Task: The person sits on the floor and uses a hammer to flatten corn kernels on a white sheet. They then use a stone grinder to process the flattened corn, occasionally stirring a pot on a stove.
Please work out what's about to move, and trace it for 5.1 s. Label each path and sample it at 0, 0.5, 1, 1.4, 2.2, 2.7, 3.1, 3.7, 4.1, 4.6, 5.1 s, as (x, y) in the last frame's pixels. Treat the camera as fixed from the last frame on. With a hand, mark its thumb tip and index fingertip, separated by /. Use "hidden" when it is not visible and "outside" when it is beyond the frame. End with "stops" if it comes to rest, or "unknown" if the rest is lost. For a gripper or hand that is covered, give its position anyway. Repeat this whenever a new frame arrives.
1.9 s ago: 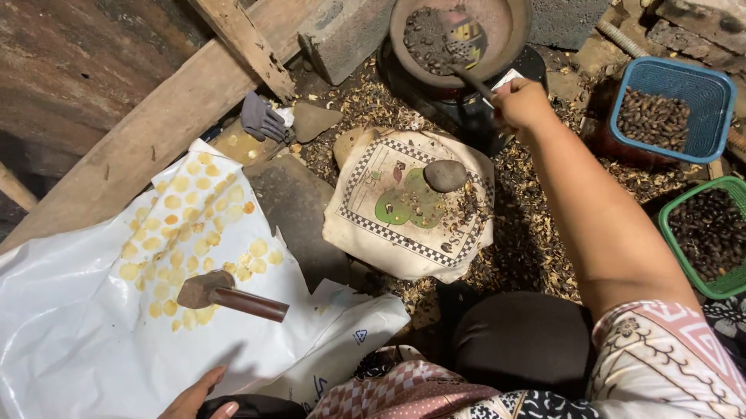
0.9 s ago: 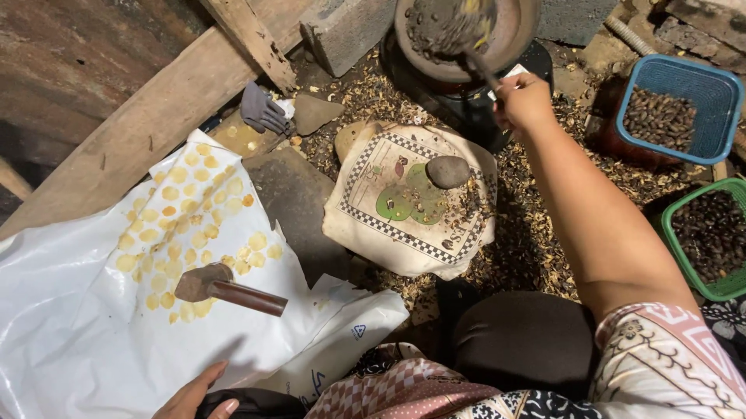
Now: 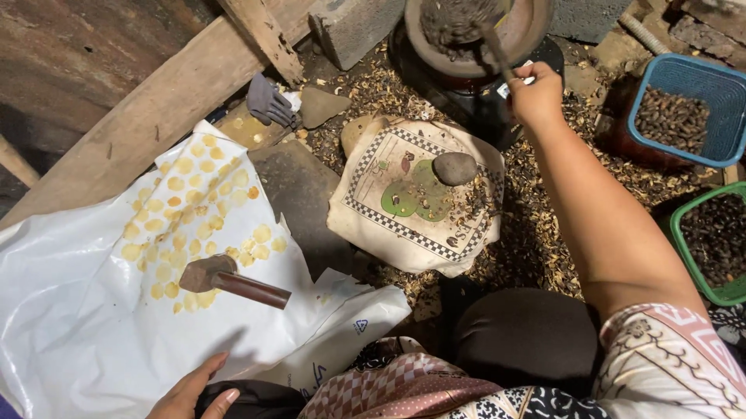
slotted metal ladle with wooden handle: (490, 35) (488, 34) (528, 19) (477, 44) (508, 56) stops
left hand: (231, 399)/(221, 361) (230, 403)/(219, 365) (226, 413)/(214, 373) (228, 407)/(218, 368) (217, 393)/(207, 355) (207, 399)/(195, 358) (239, 375)/(232, 333) (215, 391)/(208, 350) (204, 396)/(198, 359) (202, 385)/(194, 346) (229, 374)/(218, 337)
right hand: (515, 81)/(515, 80) (518, 100)/(516, 89) (549, 78)/(552, 66) (513, 82)/(505, 89) (419, 212)/(416, 203) (438, 210)/(436, 205) (486, 194)/(491, 186) (539, 193)/(541, 188) (517, 199)/(510, 201) (528, 200)/(526, 197) (598, 103)/(596, 101)

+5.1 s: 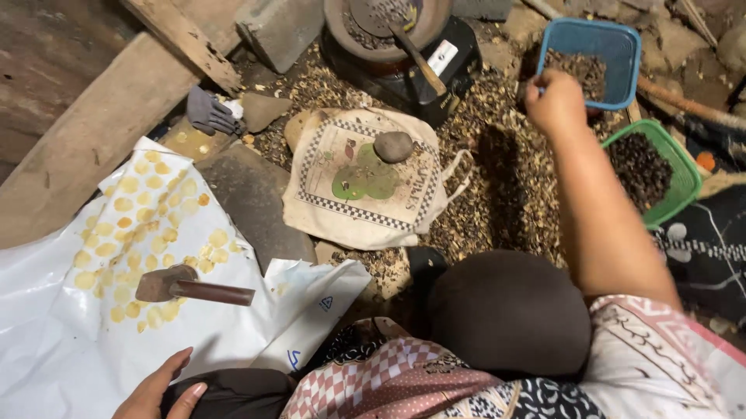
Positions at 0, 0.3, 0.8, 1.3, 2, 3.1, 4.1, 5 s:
slotted metal ladle with wooden handle: (400, 35) (393, 44) outside (420, 12) (408, 7) (427, 33) (386, 50) (450, 12)
left hand: (200, 395)/(186, 360) (204, 401)/(191, 361) (210, 407)/(201, 371) (202, 410)/(194, 375) (203, 409)/(194, 375) (199, 410)/(189, 374) stops
right hand: (533, 94)/(532, 91) (433, 86)/(458, 93) (489, 87)/(495, 43) (477, 91)/(475, 70) (470, 85)/(470, 68) (467, 81)/(467, 76) (434, 84)/(433, 86) (488, 80)/(489, 67)

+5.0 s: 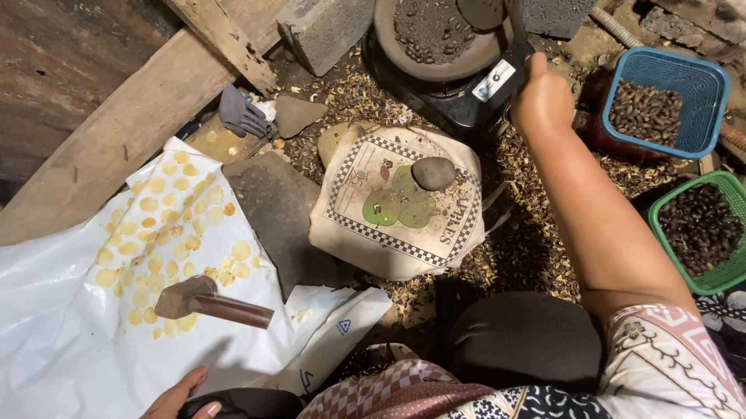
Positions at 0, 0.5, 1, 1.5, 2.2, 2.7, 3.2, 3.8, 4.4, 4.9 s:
slotted metal ladle with wooden handle: (508, 19) (473, 20) (462, 41) (475, 38) (449, 51) (454, 51) (447, 52) (413, 58) (427, 60) (427, 60)
left hand: (214, 408)/(206, 370) (214, 408)/(207, 370) (215, 409)/(208, 371) (216, 409)/(207, 372) (219, 408)/(209, 368) outside/(252, 383) (375, 182)/(378, 192) (348, 87)/(372, 93) (353, 201)/(358, 195) (359, 210)/(360, 207)
right hand: (529, 87)/(532, 74) (497, 94)/(498, 78) (495, 90)/(496, 88) (505, 98)/(509, 92) (497, 104)/(500, 96) (494, 120)/(500, 109) (504, 120)/(510, 108) (513, 151)/(513, 126) (416, 161)/(406, 153) (451, 181)/(451, 169)

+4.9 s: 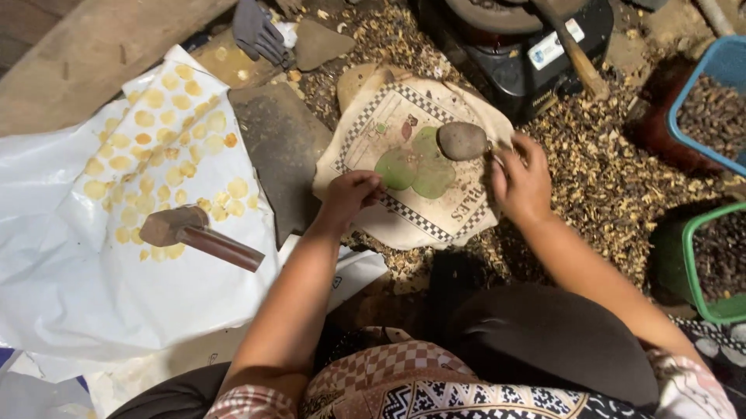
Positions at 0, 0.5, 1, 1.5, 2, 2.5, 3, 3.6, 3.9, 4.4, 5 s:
round grey stone: (462, 141) (475, 141) (460, 167) (465, 167) (464, 163) (435, 160) (438, 157) (418, 169) (464, 124) (482, 166) (482, 166)
left hand: (378, 180)/(380, 177) (416, 182)/(419, 179) (443, 53)/(442, 40) (427, 164)/(425, 163) (429, 168)/(428, 156) (417, 165)/(418, 152) (417, 166)/(415, 161) (414, 161)/(412, 159) (410, 159)/(413, 152) (439, 88)/(436, 78) (431, 140)/(445, 141)
right hand: (488, 163)/(490, 150) (476, 133)/(474, 120) (461, 177)/(462, 147) (465, 177)/(466, 149) (465, 179)/(472, 149) (436, 173)/(439, 144) (440, 173)/(444, 146) (419, 185)/(424, 165) (462, 145)/(460, 115) (437, 188)/(440, 184) (496, 143)/(490, 122)

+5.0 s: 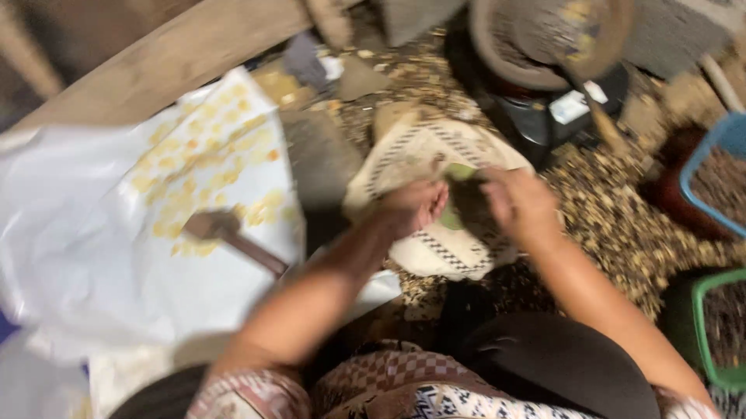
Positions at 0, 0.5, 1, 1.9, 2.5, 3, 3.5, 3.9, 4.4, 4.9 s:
slotted metal ladle with wooden handle: (567, 70) (567, 70) (567, 70) (567, 70) (567, 70) (567, 70) (567, 70) (567, 70) (567, 70) (545, 63)
hammer with brown handle: (230, 236) (230, 236) (230, 236) (284, 229) (286, 212) (280, 206) (276, 200) (264, 189) (263, 265) (256, 267)
left hand: (440, 177)/(454, 179) (194, 383)/(235, 355) (235, 254)/(279, 257) (260, 211)/(260, 205) (235, 229)/(208, 204) (244, 237)/(219, 210) (244, 236)/(221, 208) (241, 237)/(219, 210) (243, 195)/(222, 176) (199, 357)/(209, 331)
right hand: (500, 187)/(495, 167) (417, 164)/(423, 173) (299, 233)/(300, 222) (286, 239)/(314, 229) (288, 216)/(314, 206) (288, 213)/(313, 199) (289, 205)/(315, 184) (281, 203)/(310, 184) (283, 273)/(300, 251) (554, 122)/(577, 113)

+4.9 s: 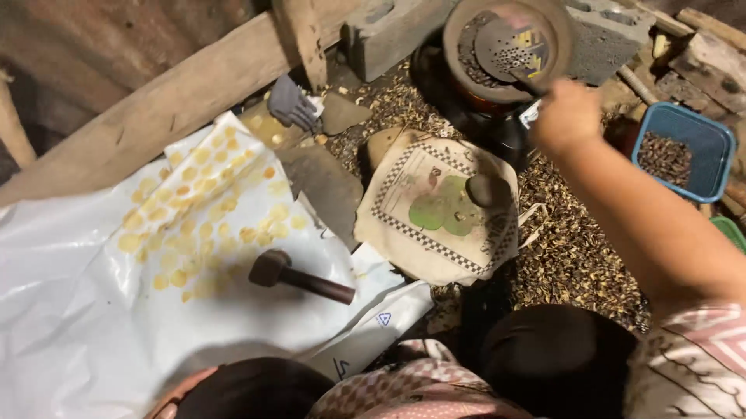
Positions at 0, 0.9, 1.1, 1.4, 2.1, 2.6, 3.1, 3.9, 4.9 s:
slotted metal ladle with wooden handle: (520, 74) (548, 48) (559, 42) (543, 48) (531, 71) (545, 61) (541, 68) (506, 83) (546, 52)
left hand: (213, 394)/(220, 366) (232, 360)/(229, 333) (228, 364)/(223, 335) (225, 365)/(219, 337) (221, 365)/(216, 337) (222, 364)/(216, 339) (222, 362)/(214, 339) (266, 385)/(246, 373) (415, 145)/(420, 146)
right hand: (535, 120)/(551, 112) (568, 114)/(569, 102) (577, 110)/(579, 100) (571, 117)/(565, 105) (556, 115)/(555, 116) (559, 121)/(568, 114) (559, 125)/(561, 121) (541, 136)/(528, 129) (574, 118)/(571, 100)

